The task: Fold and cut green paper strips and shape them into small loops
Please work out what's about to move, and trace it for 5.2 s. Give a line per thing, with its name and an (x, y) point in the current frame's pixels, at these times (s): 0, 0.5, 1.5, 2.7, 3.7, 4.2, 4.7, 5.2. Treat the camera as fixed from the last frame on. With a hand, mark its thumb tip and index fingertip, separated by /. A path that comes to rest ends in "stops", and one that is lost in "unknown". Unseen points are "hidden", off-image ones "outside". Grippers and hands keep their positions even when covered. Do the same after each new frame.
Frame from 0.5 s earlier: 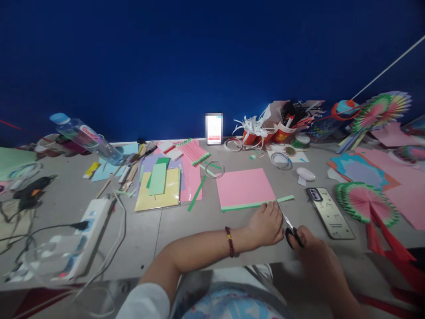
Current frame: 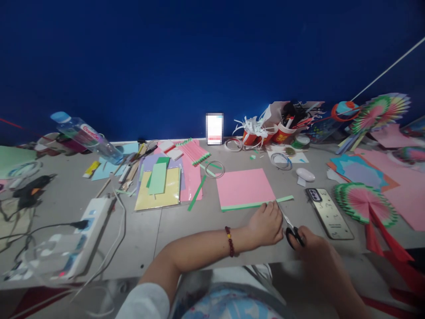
black-handled scissors: (289, 228) (289, 228) (287, 228) (290, 229) (245, 168) (243, 171) (240, 170) (239, 170)
light green paper strip: (283, 199) (283, 199) (283, 199) (282, 201) (223, 136) (222, 134) (226, 140) (229, 144)
left hand: (284, 230)/(279, 209) (284, 229)/(279, 209) (284, 229)/(279, 210) (283, 230)/(280, 210) (217, 148)/(220, 154) (215, 148)/(218, 157) (216, 154)/(218, 160) (222, 155)/(225, 163)

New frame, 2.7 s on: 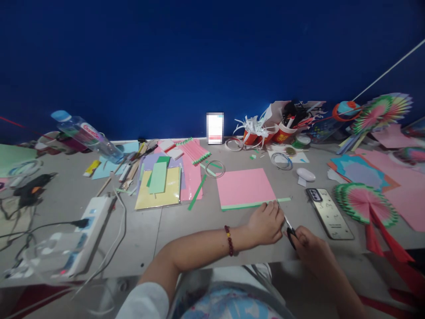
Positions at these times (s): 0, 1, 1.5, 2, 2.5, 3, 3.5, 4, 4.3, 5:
black-handled scissors: (290, 229) (245, 168) (244, 170) (241, 170) (240, 170) (238, 170) stops
light green paper strip: (282, 200) (224, 136) (223, 133) (226, 139) (230, 143) (229, 144) (225, 147) (227, 145) (224, 147) (223, 148)
left hand: (283, 230)/(280, 209) (218, 148)/(221, 153) (216, 147)/(219, 156) (217, 153)/(219, 159) (223, 155)/(225, 162) (221, 156)/(224, 162) (221, 155)/(221, 163) stops
right hand: (289, 231)/(300, 244) (249, 178)/(257, 181) (242, 178)/(251, 180) (242, 176)/(247, 181) (238, 176)/(246, 180) (235, 177)/(244, 180) stops

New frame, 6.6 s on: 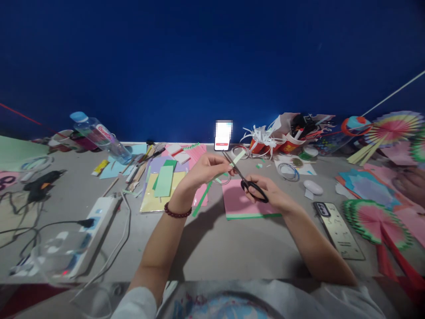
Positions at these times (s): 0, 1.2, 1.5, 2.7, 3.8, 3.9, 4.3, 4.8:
black-handled scissors: (244, 181) (243, 172) (243, 173) (249, 170) stops
light green paper strip: hidden (237, 151) (235, 152) (218, 161) (257, 174) (259, 175) (264, 185) (272, 208)
short light green paper offcut: hidden hidden (209, 167) (212, 195) stops
right hand: (245, 187)/(249, 190) (246, 173)/(245, 184) (246, 173)/(243, 183) (251, 173)/(255, 174) (266, 174)/(266, 175) (270, 174)/(270, 174) (273, 180)/(275, 182) (275, 208)/(273, 206)

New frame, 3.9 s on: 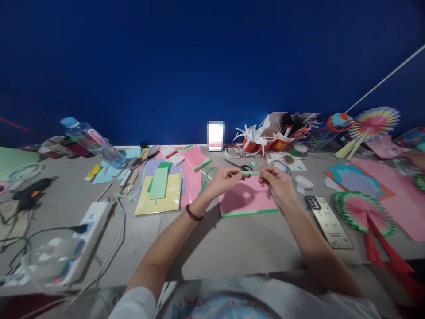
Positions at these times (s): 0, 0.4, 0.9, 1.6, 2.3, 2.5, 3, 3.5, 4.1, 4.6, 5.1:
light green paper strip: (251, 173) (257, 182) (265, 204) (260, 209) stops
left hand: (243, 174)/(247, 180) (253, 185)/(255, 192) (255, 216)/(254, 214) (254, 216)/(250, 216) (254, 216)/(252, 215) (254, 217)/(254, 214) (251, 220)/(254, 213) (254, 219)/(254, 215) (251, 220)/(255, 214) (251, 219)/(254, 214) (255, 225)/(258, 218)
right hand: (261, 171)/(261, 171) (265, 177)/(266, 179) (269, 204)/(267, 203) (264, 207)/(266, 209) (263, 207)/(265, 209) (263, 207)/(265, 210) (267, 207)/(268, 207) (273, 219)/(268, 211) (271, 224)/(267, 210) stops

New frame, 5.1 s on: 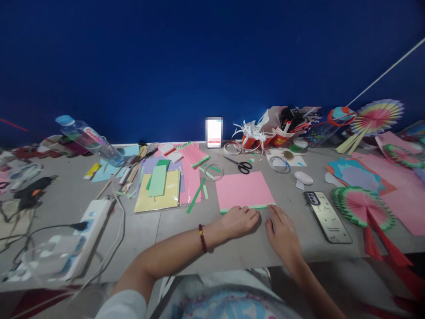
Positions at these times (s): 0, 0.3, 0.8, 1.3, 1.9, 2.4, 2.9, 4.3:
light green paper strip: (262, 206) (262, 206) (261, 209) (256, 200) (234, 179) (226, 181) (221, 180) (223, 172)
left hand: (253, 221)/(257, 214) (254, 219)/(256, 209) (255, 218)/(254, 213) (249, 201)/(252, 198) (229, 179)/(228, 184) (222, 180)/(220, 184) (221, 177)/(220, 182) (221, 170)/(224, 169)
right hand: (269, 219)/(266, 207) (268, 214)/(265, 205) (268, 210)/(265, 210) (264, 203)/(262, 205) (239, 178)/(237, 178) (223, 176)/(224, 178) (225, 176)/(225, 177) (228, 169)/(224, 172)

